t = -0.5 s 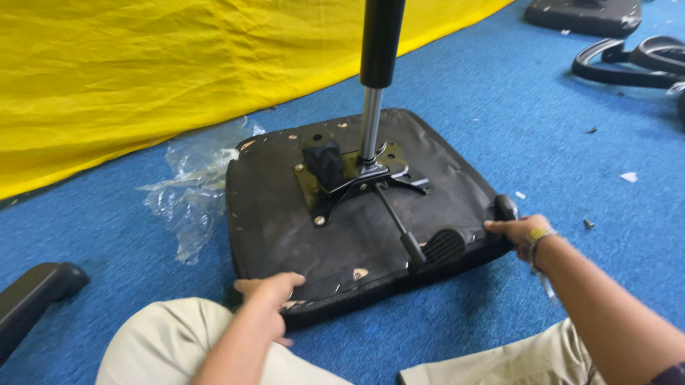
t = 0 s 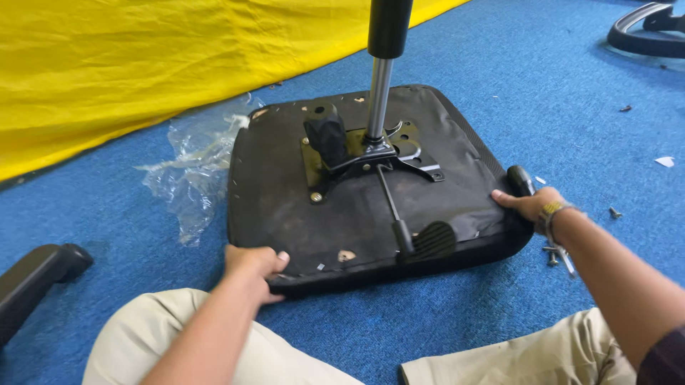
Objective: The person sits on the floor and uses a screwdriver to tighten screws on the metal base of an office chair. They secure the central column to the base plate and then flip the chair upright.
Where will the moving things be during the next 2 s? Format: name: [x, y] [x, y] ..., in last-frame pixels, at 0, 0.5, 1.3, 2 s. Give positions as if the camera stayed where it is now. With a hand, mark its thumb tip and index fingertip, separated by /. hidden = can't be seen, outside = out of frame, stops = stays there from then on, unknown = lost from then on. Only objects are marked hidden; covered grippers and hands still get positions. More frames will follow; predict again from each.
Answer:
black office chair: [369, 187] [359, 190] [350, 191] [352, 195]
black-handled screwdriver: [538, 217] [529, 283] [514, 289] [500, 273]
left hand: [285, 258]/[257, 245] [258, 224]/[236, 225] [260, 228]/[222, 219] [295, 218]/[276, 224]
right hand: [494, 196]/[532, 209] [484, 242]/[519, 272] [473, 244]/[494, 281] [468, 228]/[485, 260]

